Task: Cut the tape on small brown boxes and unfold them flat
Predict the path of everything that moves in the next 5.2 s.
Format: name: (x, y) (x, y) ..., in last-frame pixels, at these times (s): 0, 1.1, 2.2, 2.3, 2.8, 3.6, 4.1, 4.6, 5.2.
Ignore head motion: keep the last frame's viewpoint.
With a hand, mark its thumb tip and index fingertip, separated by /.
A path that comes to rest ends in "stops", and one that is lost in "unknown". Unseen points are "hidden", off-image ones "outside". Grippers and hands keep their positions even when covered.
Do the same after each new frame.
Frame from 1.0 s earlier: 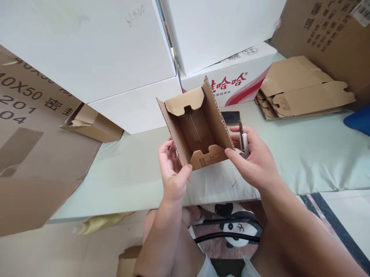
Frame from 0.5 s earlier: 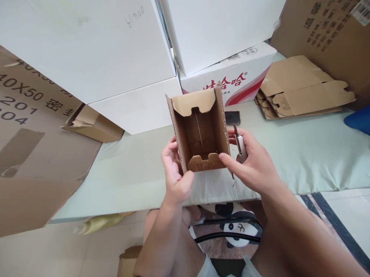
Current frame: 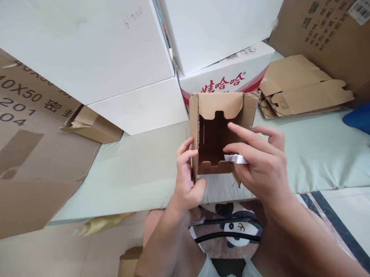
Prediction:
white utility knife: (235, 158) (232, 159) (230, 163) (229, 163) (228, 168) (223, 175) (222, 174) (223, 172) (226, 168)
left hand: (204, 178)/(198, 153) (210, 187)/(216, 162) (206, 184)/(207, 157) (207, 184)/(208, 158) (207, 185)/(209, 160) (206, 185)/(205, 159) (206, 185)/(205, 159) (209, 186)/(209, 161) (211, 188)/(215, 163)
right hand: (240, 149)/(224, 153) (239, 157)/(222, 134) (241, 162)/(218, 146) (241, 161)/(218, 148) (240, 164)/(222, 159) (231, 169)/(217, 167) (229, 168)/(212, 159) (231, 169)/(223, 168) (232, 165)/(221, 161)

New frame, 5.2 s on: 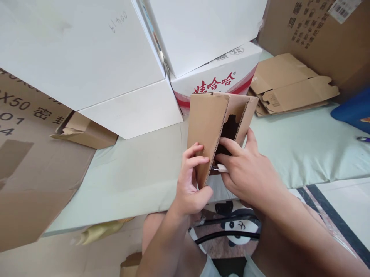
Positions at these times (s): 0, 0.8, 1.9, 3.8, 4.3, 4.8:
small brown cardboard box: (217, 134) (219, 130) (229, 130) (184, 126) (187, 129) (203, 147)
white utility knife: (221, 168) (231, 167) (251, 154) (293, 141) (247, 144) (256, 141)
left hand: (206, 188)/(208, 163) (195, 175)/(190, 153) (201, 177)/(210, 151) (172, 156)/(167, 147) (173, 147)/(181, 150) (168, 149)/(179, 152)
right hand: (226, 164)/(216, 161) (227, 166)/(211, 156) (231, 145)/(231, 119) (267, 127)/(273, 130) (228, 139)/(229, 123) (237, 128)/(241, 119)

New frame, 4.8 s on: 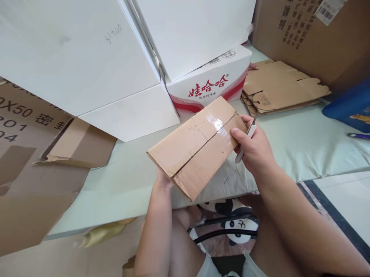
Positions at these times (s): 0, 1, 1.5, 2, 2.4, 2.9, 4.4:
small brown cardboard box: (198, 148) (177, 156) (179, 161) (180, 164) (181, 166) (182, 167) (177, 160)
white utility knife: (246, 140) (215, 143) (212, 147) (215, 148) (214, 150) (220, 145) (231, 134)
left hand: (164, 150)/(175, 153) (134, 166)/(148, 154) (132, 170)/(151, 157) (137, 170)/(153, 155) (137, 172)/(153, 161) (138, 171)/(156, 159) (133, 164)/(147, 152)
right hand: (228, 129)/(232, 119) (216, 144)/(210, 138) (216, 146)/(210, 146) (218, 145)/(212, 147) (218, 146)/(211, 150) (222, 142)/(219, 146) (235, 134)/(231, 133)

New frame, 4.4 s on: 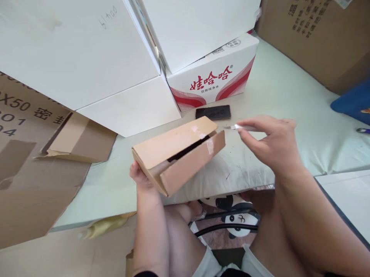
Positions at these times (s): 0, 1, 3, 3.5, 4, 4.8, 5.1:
small brown cardboard box: (178, 155) (197, 140) (198, 156) (201, 169) (191, 161) (207, 124) (353, 101)
white utility knife: (236, 128) (246, 142) stops
left hand: (134, 159)/(147, 147) (184, 161)/(175, 146) unknown
right hand: (239, 128)/(234, 128) (212, 160)/(211, 147) (227, 158)/(215, 154) (228, 145)/(212, 144) (215, 154)/(209, 148) (235, 147)/(233, 138) (337, 157)/(357, 150)

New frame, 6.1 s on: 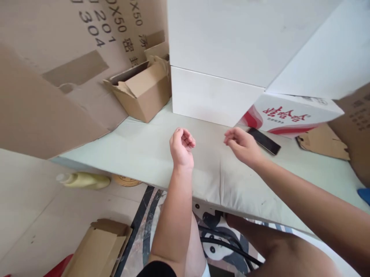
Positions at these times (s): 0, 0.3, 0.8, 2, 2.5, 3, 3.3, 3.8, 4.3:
small brown cardboard box with torn patch: (142, 91) (142, 91) (150, 92) (231, 168) (248, 172) (254, 160) (248, 158) (237, 161) (259, 183)
left hand: (183, 129)/(187, 136) (159, 131)/(162, 137) (136, 130)/(143, 141) (229, 145)/(231, 130) (255, 157)/(249, 130) (254, 154)/(252, 139) (251, 155)/(243, 129) (240, 143)/(234, 141) (253, 168)/(244, 157)
right hand: (228, 143)/(226, 138) (147, 110)/(138, 101) (152, 103)/(150, 109) (293, 180)/(287, 174) (311, 177)/(322, 182) (335, 178)/(303, 158) (297, 176)/(319, 162) (268, 198)/(269, 168) (328, 199)/(307, 171)

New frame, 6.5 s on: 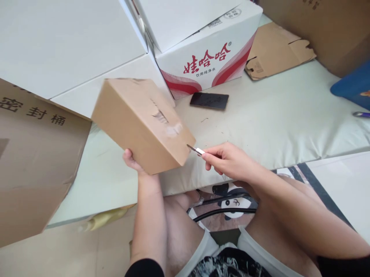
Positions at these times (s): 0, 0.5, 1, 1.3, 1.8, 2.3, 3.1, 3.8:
small brown cardboard box with torn patch: (143, 123) (143, 125) (142, 127) (143, 127) (148, 129) (145, 117) (167, 124) (172, 133)
white utility knife: (199, 152) (215, 128) (196, 150) (197, 150) (197, 154) (219, 132) (239, 147) hidden
right hand: (202, 155)/(211, 169) (216, 133)/(208, 130) (203, 155)/(184, 151) (203, 155)/(185, 154) (205, 159)/(197, 154) (220, 135)/(214, 128) (201, 145)/(202, 122) (210, 141)/(206, 129)

